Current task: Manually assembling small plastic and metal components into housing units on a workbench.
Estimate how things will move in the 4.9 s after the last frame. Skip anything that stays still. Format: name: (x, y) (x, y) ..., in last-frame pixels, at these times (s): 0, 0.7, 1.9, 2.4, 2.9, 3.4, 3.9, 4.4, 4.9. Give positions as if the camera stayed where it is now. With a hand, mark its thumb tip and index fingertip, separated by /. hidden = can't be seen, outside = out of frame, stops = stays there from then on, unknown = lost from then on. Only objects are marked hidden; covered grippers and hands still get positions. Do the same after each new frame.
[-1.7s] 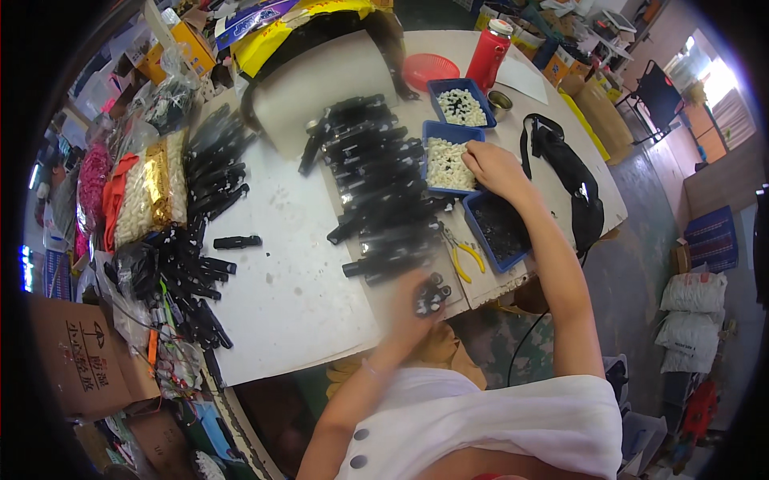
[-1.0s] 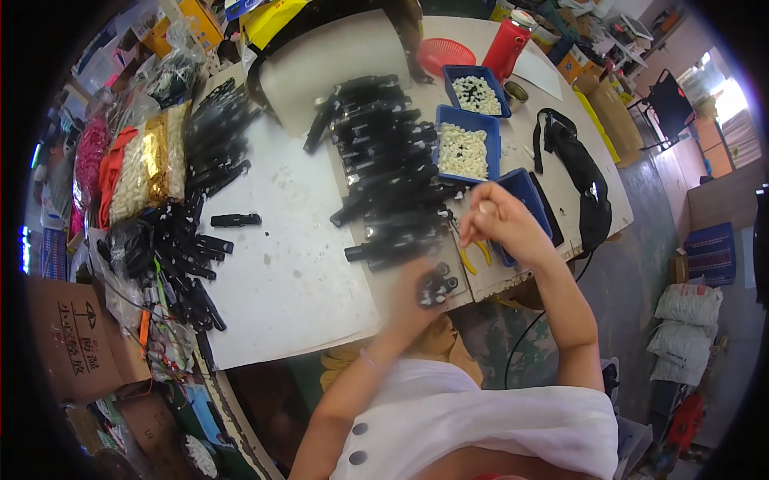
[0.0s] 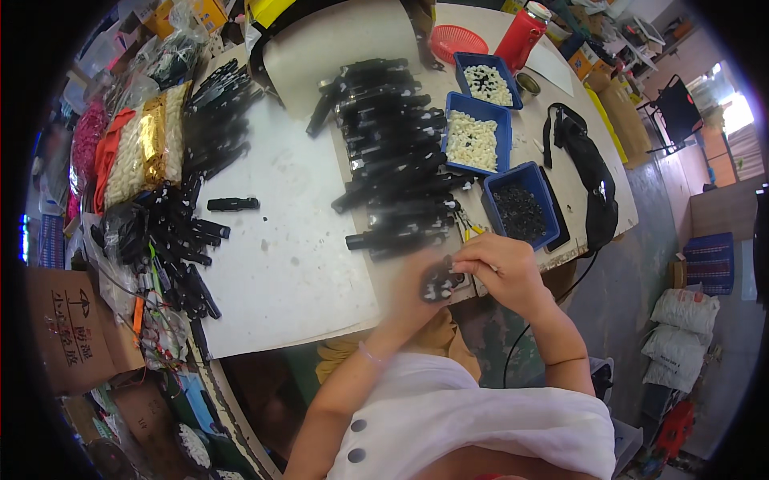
right hand: (462, 263)/(460, 256) (474, 281)/(472, 275) (481, 257)/(479, 250) (466, 284)/(466, 276) (476, 297)/(476, 288) (468, 137)/(472, 133) (463, 254)/(455, 242) (440, 277)/(435, 268) (453, 284)/(450, 273)

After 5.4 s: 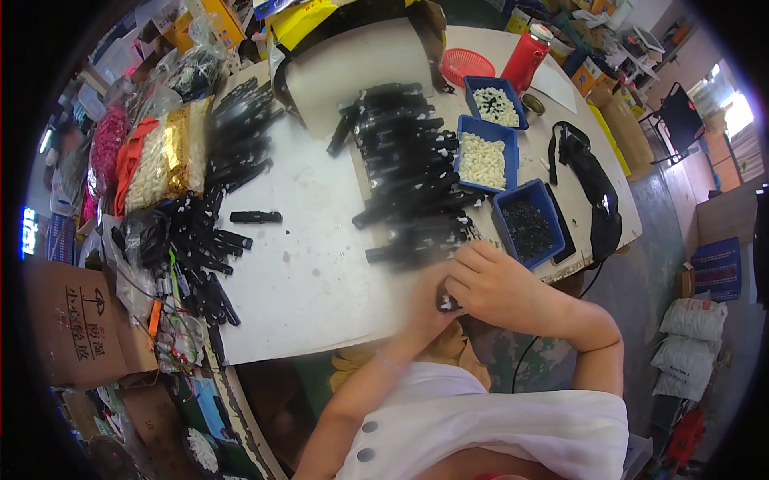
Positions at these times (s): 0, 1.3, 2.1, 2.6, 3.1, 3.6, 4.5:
bundle of black tube housings: (447, 298) (438, 234) hidden hidden hidden hidden hidden
single black tube housing: (256, 217) (256, 217) (256, 217) (264, 220) (340, 164) (337, 170) (337, 170)
left hand: (468, 305)/(451, 267) (434, 242)/(425, 209) (419, 101)/(399, 75) (269, 233)/(272, 211) (335, 181)/(324, 159) (261, 180)/(259, 156) (264, 185)/(252, 165)
right hand: (469, 300)/(463, 285) (487, 283)/(491, 281) (449, 287)/(452, 289) stops

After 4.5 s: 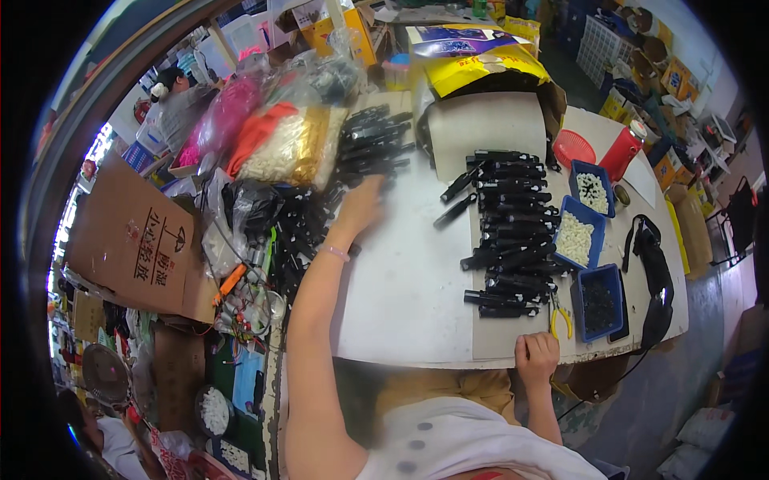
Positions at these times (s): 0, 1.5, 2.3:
bundle of black tube housings: (375, 187) (414, 325) (496, 338)
left hand: (381, 203)/(377, 181) (440, 331)/(416, 309) (507, 348)/(503, 321)
right hand: (522, 338)/(525, 339) (574, 326)/(578, 321) (596, 328)/(601, 324)

